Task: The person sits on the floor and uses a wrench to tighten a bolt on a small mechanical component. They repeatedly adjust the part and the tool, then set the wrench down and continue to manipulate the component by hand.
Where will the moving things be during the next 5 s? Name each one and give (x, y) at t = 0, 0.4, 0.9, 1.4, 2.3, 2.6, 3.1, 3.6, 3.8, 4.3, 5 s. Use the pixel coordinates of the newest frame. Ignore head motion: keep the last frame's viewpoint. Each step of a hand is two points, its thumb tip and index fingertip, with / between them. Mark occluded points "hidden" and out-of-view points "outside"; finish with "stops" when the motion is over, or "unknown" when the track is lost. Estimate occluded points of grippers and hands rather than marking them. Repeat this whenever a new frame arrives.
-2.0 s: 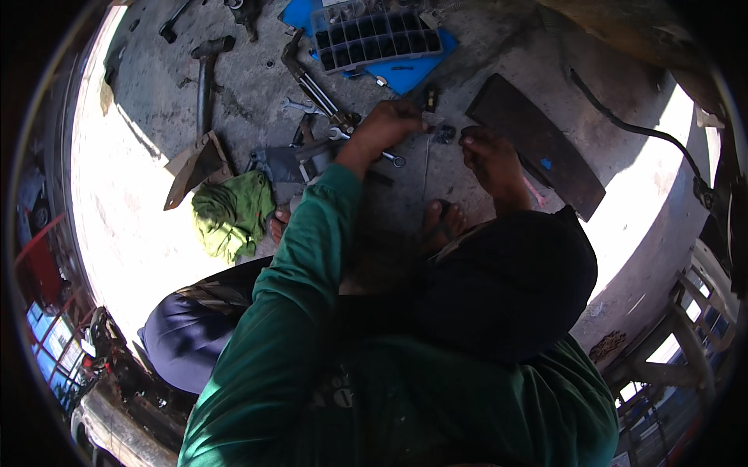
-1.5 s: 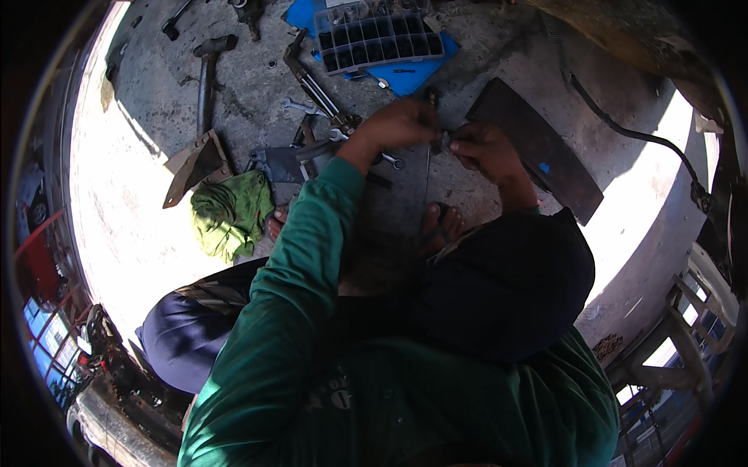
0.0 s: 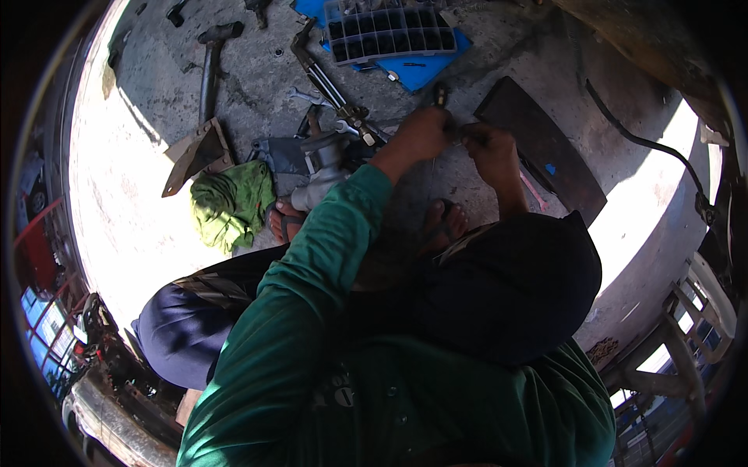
small clear plastic parts bag: (456, 132) (455, 135) (456, 136) (453, 121) (336, 113) (333, 90) (334, 53) (397, 88) (394, 87) outside outside
left hand: (451, 136)/(445, 132) (449, 135)/(447, 131) (457, 138)/(452, 134) (446, 128)/(439, 121) (367, 128)/(360, 119) (357, 119)/(355, 112) (358, 85)/(353, 77) (409, 114)/(405, 110) (411, 114)/(404, 107) outside (374, 19)/(359, 9)
right hand: (467, 140)/(462, 133) (484, 126)/(471, 122) (465, 138)/(466, 133) (465, 127)/(466, 128) (384, 124)/(387, 115) (388, 113)/(394, 106) (407, 90)/(411, 85) (431, 129)/(423, 123) (431, 123)/(424, 121) (463, 145)/(464, 127) (477, 97)/(481, 80)

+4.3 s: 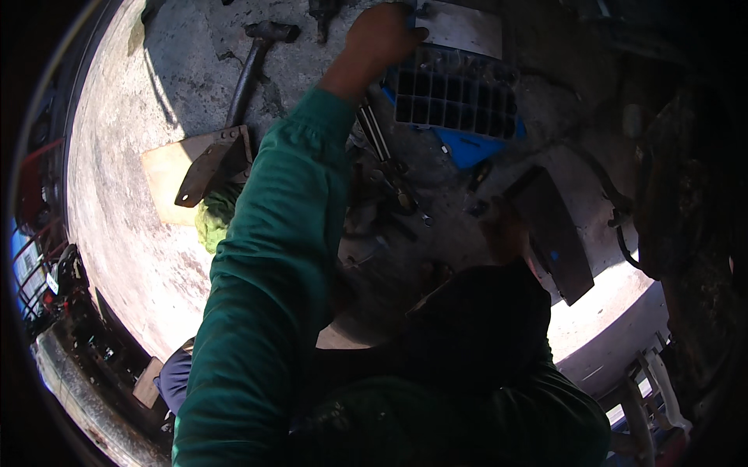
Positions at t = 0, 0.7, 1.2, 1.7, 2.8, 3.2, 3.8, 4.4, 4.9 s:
small clear plastic parts bag: (418, 13) (431, 26) stops
small clear plastic parts bag: (477, 208) hidden hidden hidden (428, 159) (431, 160) (454, 157) (448, 151) (454, 161)
left hand: (418, 27)/(405, 12) (457, 88)/(443, 65) (470, 56)/(450, 48) (443, 40)/(436, 47) (438, 169)/(435, 162) (440, 167)/(440, 160) (399, 128)/(428, 130) (418, 151)/(428, 137) (445, 174)/(441, 172)
right hand: (487, 218)/(493, 202) (519, 188)/(528, 173) (548, 184)/(552, 174) (546, 182)/(549, 174) (453, 180)/(450, 172) (455, 180)/(453, 171) (475, 171)/(473, 163) (472, 168)/(471, 163) (480, 170)/(485, 167)

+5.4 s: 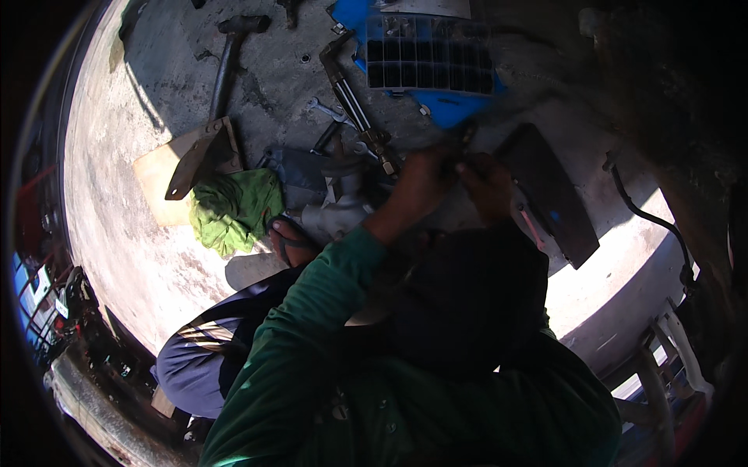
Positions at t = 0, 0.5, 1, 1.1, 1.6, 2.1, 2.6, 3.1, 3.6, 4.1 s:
small clear plastic parts bag: (456, 165) (470, 174) (487, 186) (501, 192) (497, 206) (487, 181) (481, 197) (478, 198) (483, 195) (486, 200)
left hand: (459, 171)/(462, 158) (465, 168)/(463, 155) (482, 192)/(479, 189) (493, 202)/(493, 195) (485, 206)/(492, 199) (481, 190)/(479, 179) (479, 199)/(473, 193) (479, 196)/(474, 199) (484, 193)/(479, 200) (481, 195)/(481, 190)
right hand: (457, 169)/(461, 165) (476, 167)/(473, 174) (490, 187)/(487, 189) (505, 195)/(501, 197) (502, 207)/(497, 205) (490, 186)/(485, 179) (484, 200)/(483, 197) (483, 205)/(479, 200) (484, 206)/(481, 200) (492, 201)/(493, 198)

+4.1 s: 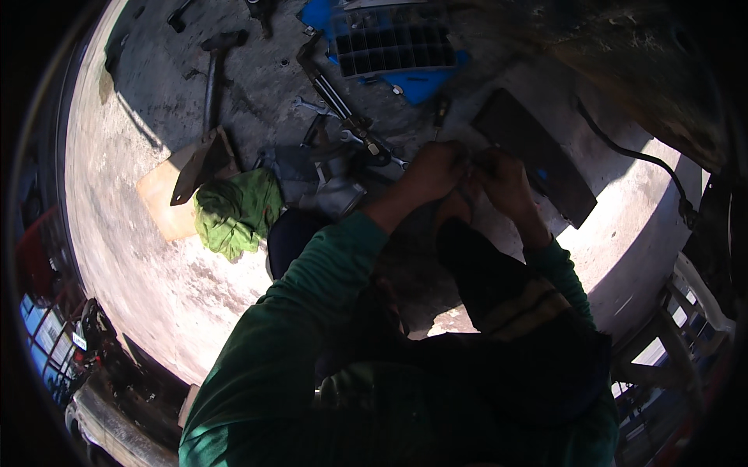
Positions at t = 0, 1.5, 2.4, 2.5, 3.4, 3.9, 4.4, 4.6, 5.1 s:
small clear plastic parts bag: (471, 166) (467, 159) (479, 142) (477, 144) (472, 147) (468, 146) (467, 141) (467, 141) hidden
left hand: (466, 162)/(466, 158) (455, 150)/(454, 151) (461, 136)/(467, 137) (458, 135)/(465, 138) (460, 147)/(462, 137) (460, 146)/(462, 138) (432, 141)/(432, 132) (443, 138)/(451, 132) (452, 130)/(454, 125)
right hand: (477, 166)/(478, 164) (471, 171)/(469, 155) (492, 156)/(488, 144) (488, 154)/(485, 143) (481, 153)/(479, 143) (480, 152)/(479, 144) (477, 143)/(476, 136) (488, 146)/(482, 143) (485, 144)/(479, 135)

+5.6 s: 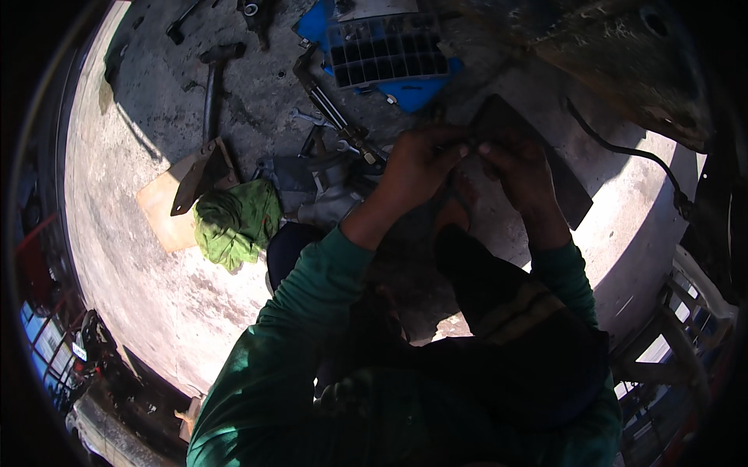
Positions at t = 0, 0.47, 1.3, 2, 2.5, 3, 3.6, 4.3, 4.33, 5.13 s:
small black rubber seal: (473, 145) (468, 150) (473, 151) (458, 143) (458, 144) (458, 142) (468, 140) (468, 144) (467, 143) (471, 149)
left hand: (463, 149)/(468, 131) (461, 156)/(460, 145) (462, 159)/(464, 146) (452, 144)/(447, 127) (453, 146)/(448, 123) (450, 142)/(445, 123) (454, 145)/(449, 123) (457, 150)/(453, 127) (457, 150)/(453, 127) (462, 159)/(461, 138)
right hand: (483, 148)/(479, 141) (473, 150)/(470, 147) (484, 145)/(477, 143) (501, 149)/(484, 131) (508, 145)/(491, 127) (498, 143)/(486, 129) (484, 141)/(476, 124) (479, 145)/(476, 138) (479, 144)/(475, 137) (477, 149)/(478, 146)

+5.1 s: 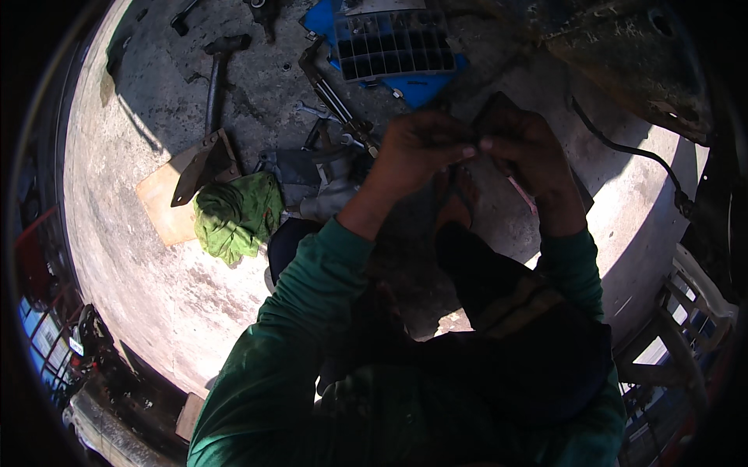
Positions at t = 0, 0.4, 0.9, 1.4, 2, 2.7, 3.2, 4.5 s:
left hand: (468, 153)/(467, 132) (468, 147)/(468, 133) (467, 153)/(467, 141) (462, 151)/(463, 138) (463, 140)/(463, 129) (467, 152)/(469, 136) (464, 147)/(462, 132) (460, 134)/(457, 128)
right hand: (484, 143)/(485, 141) (484, 142)/(486, 139) (479, 145)/(483, 140) (477, 154)/(482, 141) (483, 147)/(484, 133) (483, 151)/(480, 138) (478, 145)/(475, 136) (478, 142)/(473, 130)

